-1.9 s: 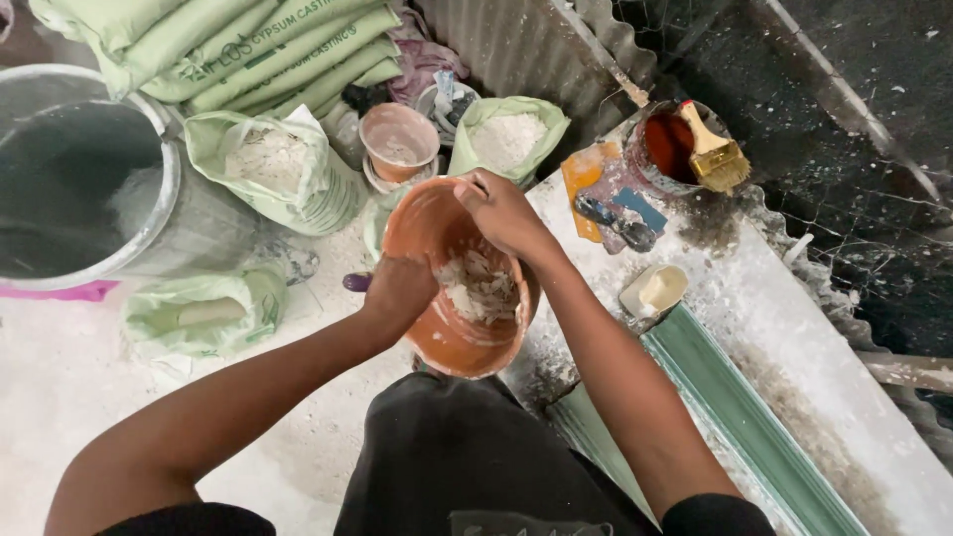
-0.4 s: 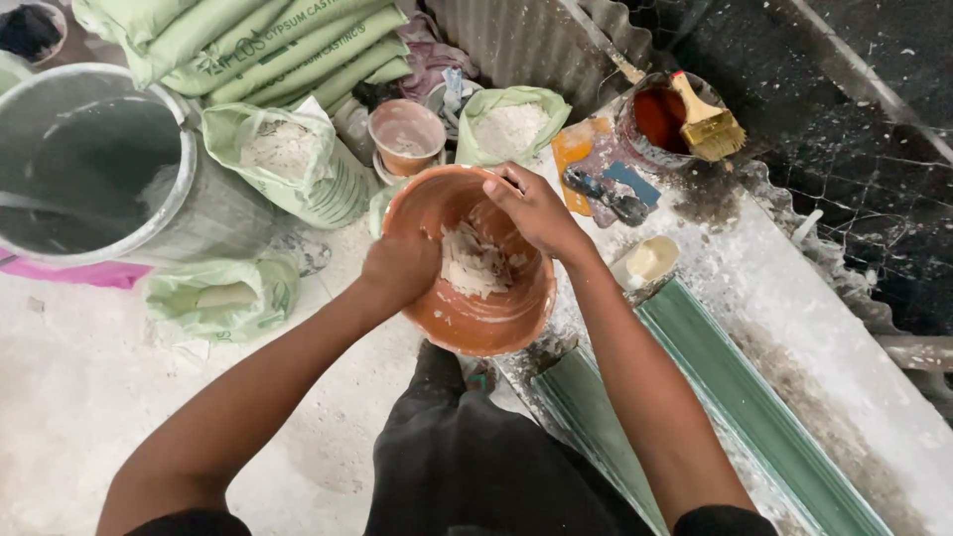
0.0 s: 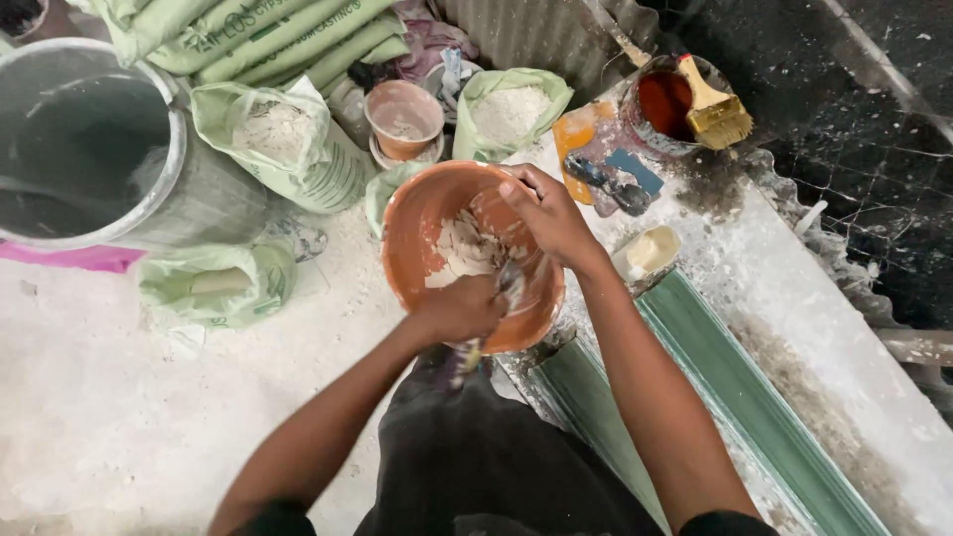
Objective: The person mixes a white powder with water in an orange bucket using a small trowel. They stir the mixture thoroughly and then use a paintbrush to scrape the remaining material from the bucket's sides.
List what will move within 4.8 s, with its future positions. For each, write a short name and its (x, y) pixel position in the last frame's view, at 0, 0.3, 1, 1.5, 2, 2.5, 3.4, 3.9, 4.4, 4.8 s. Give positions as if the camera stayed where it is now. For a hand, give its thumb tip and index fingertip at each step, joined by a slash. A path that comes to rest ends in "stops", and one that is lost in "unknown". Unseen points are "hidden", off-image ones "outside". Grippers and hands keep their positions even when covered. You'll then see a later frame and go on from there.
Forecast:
orange plastic bucket: (472, 256) (476, 262) (493, 264) (504, 273) (500, 271) (501, 268) (477, 273) (474, 284) stops
small trowel with purple handle: (488, 320) (482, 335) (550, 325) (538, 334) (554, 268) (528, 311) (512, 288) hidden hidden hidden
left hand: (513, 302)/(493, 318) (513, 316)/(507, 295) (585, 283)/(563, 320) (555, 320)/(539, 329) (541, 224)/(545, 236) (531, 282)/(529, 297) (509, 263)/(520, 251) (504, 261)/(506, 249) (462, 225)/(467, 207) (506, 262)/(494, 258)
right hand: (501, 188)/(493, 183) (506, 192)/(495, 186) (548, 200)/(538, 189) (555, 212)/(544, 203) (559, 212)/(546, 207) (557, 209)/(545, 202) (491, 207)/(485, 204) (462, 213)/(461, 210) (446, 224)/(443, 221) (452, 222)/(446, 216)

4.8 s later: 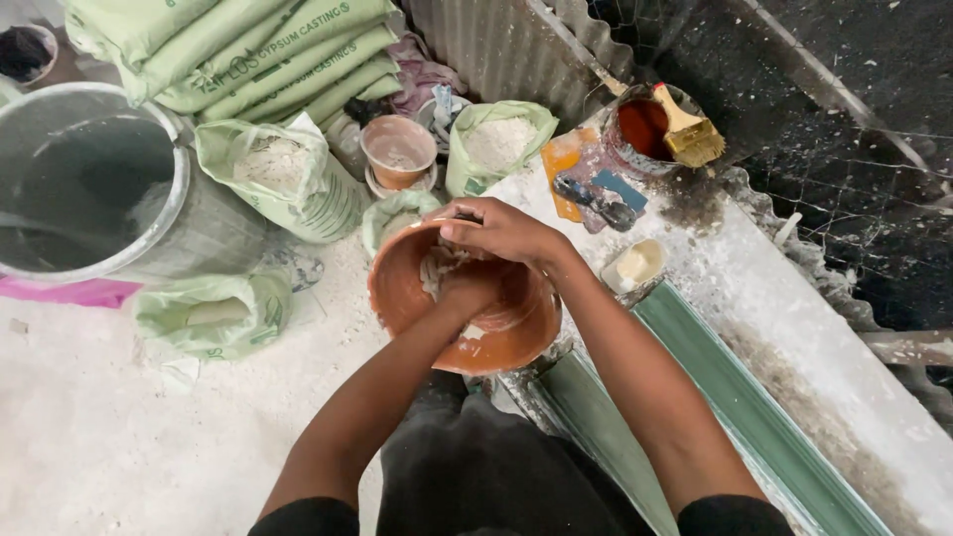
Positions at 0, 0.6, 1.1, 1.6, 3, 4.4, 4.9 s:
orange plastic bucket: (465, 295) (461, 288) (449, 290) (445, 279) (438, 289) (471, 294) (476, 287)
left hand: (498, 281)/(485, 277) (487, 297)/(485, 297) (489, 277)/(483, 275) (443, 272)/(445, 280) (437, 274)/(435, 280) (475, 334)/(480, 341) (485, 307)/(476, 317)
right hand: (444, 236)/(439, 231) (443, 222)/(440, 219) (431, 220)/(432, 219) (423, 214)/(426, 214) (463, 223)/(461, 216) (484, 226)/(485, 185) (495, 220)/(483, 204)

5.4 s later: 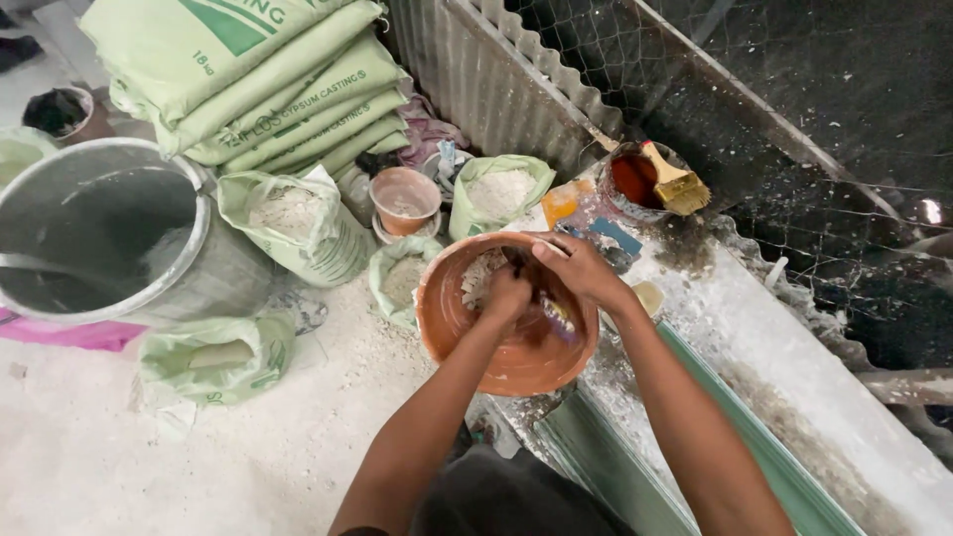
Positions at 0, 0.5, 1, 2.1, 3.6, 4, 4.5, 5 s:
orange plastic bucket: (506, 313) (502, 318) (495, 316) (485, 315) (474, 307) (471, 303) (465, 300) (463, 300)
small trowel with purple handle: (545, 301) (546, 361) (510, 363) (490, 387) hidden hidden hidden (390, 353)
left hand: (536, 275)/(534, 279) (551, 318)/(541, 315) (525, 337)/(519, 325) (516, 341)/(511, 345) (470, 357)/(463, 360) (444, 335)/(438, 342) (412, 289)/(409, 300) (419, 295)/(414, 303)
right hand: (534, 252)/(526, 243) (518, 257)/(511, 251) (497, 256)/(492, 250) (482, 253)/(479, 247) (470, 231)/(463, 226) (463, 230)/(458, 227) stops

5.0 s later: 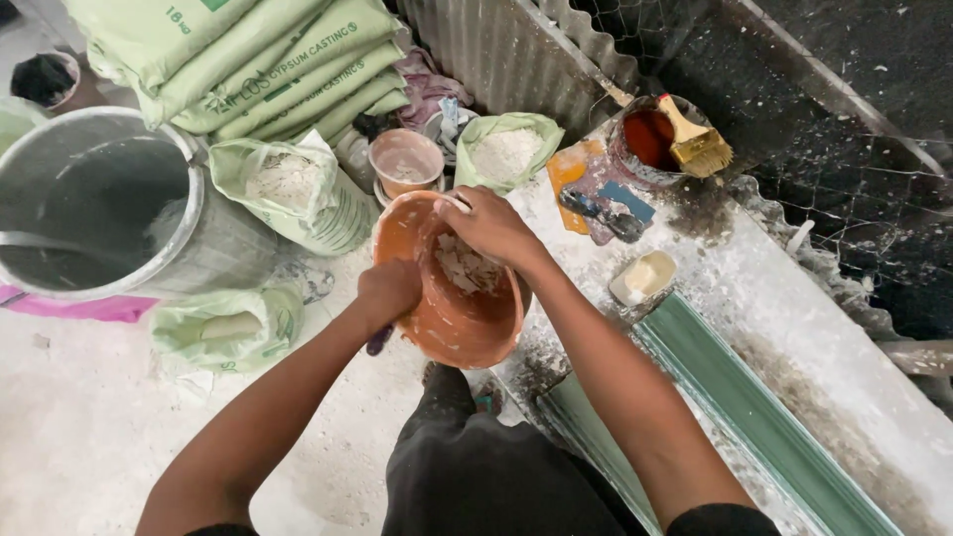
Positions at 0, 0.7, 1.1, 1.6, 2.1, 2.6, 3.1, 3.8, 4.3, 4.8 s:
orange plastic bucket: (450, 280) (480, 281) (476, 283) (470, 287) (470, 284) (462, 285) (460, 275) (462, 294) (466, 286) (467, 282)
small trowel with purple handle: (383, 333) (477, 300) hidden hidden hidden (391, 254) (384, 255) (438, 319) (492, 349) hidden
left hand: (410, 273)/(406, 281) (523, 271)/(499, 252) (493, 272)/(493, 265) (473, 271)/(474, 270) (448, 261)/(445, 271) (453, 246)/(454, 251) (444, 248)/(445, 256) (474, 278)/(464, 269) (524, 304)/(510, 311) (437, 295)/(435, 300)
right hand: (443, 201)/(442, 199) (480, 208)/(473, 209) (468, 212)/(462, 209) (453, 214)/(449, 210) (446, 204)/(443, 206) (426, 201)/(431, 205) (426, 198)/(431, 202) (441, 215)/(439, 212) (458, 219)/(458, 214) (470, 214)/(469, 216)

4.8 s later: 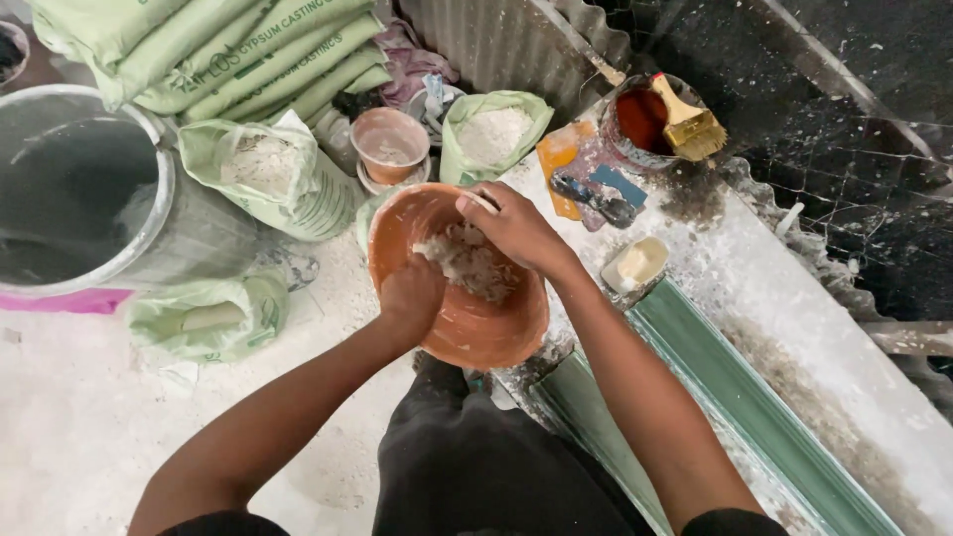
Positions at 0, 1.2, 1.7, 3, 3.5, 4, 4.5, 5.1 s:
orange plastic bucket: (459, 275) (561, 314) (662, 361) (339, 181) (328, 160) (373, 184) (559, 248) (746, 349)
small trowel with purple handle: hidden (457, 242) (548, 190) (488, 211) (488, 211) (488, 211) (529, 194) (568, 178)
left hand: (428, 287)/(426, 291) (461, 238)/(463, 243) (547, 216)/(550, 197) (206, 168)/(252, 200) (320, 181)/(302, 120) (251, 122)/(295, 148) (489, 221)/(488, 210) (545, 187)/(550, 173)
right hand: (460, 205)/(459, 207) (648, 313)/(654, 288) (748, 409)/(743, 383) (440, 200)/(432, 206) (437, 207)/(432, 212) (497, 200)/(488, 190) (603, 302)/(611, 290) (745, 421)/(767, 400)

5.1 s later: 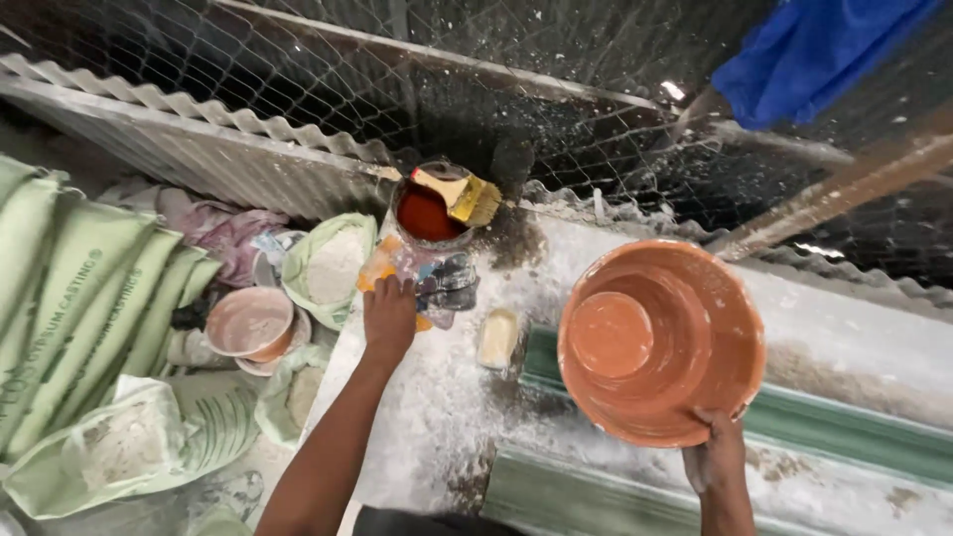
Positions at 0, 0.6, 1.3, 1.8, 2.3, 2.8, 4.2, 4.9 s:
orange plastic bucket: (660, 342) (622, 298) (625, 304) (601, 317) (418, 375) (348, 406) (343, 412) (335, 427)
small trowel with purple handle: (420, 283) (440, 279) stops
wide paintbrush with wooden handle: (462, 195) (462, 203) (436, 189) (406, 176) (224, 337) (355, 380) (321, 430) (352, 436)
left hand: (406, 301)/(403, 285) (454, 192)/(435, 206) (442, 192)/(424, 189) (397, 181)/(391, 185) (205, 333)/(236, 312) (374, 377)/(372, 372) (338, 427)/(335, 409) (365, 435)/(363, 437)
right hand: (698, 416)/(704, 379) (658, 357)/(653, 337) (658, 368)/(651, 347) (647, 388)/(638, 358) (484, 422)/(486, 389) (420, 449)/(423, 389) (407, 437)/(401, 389) (396, 429)/(387, 363)

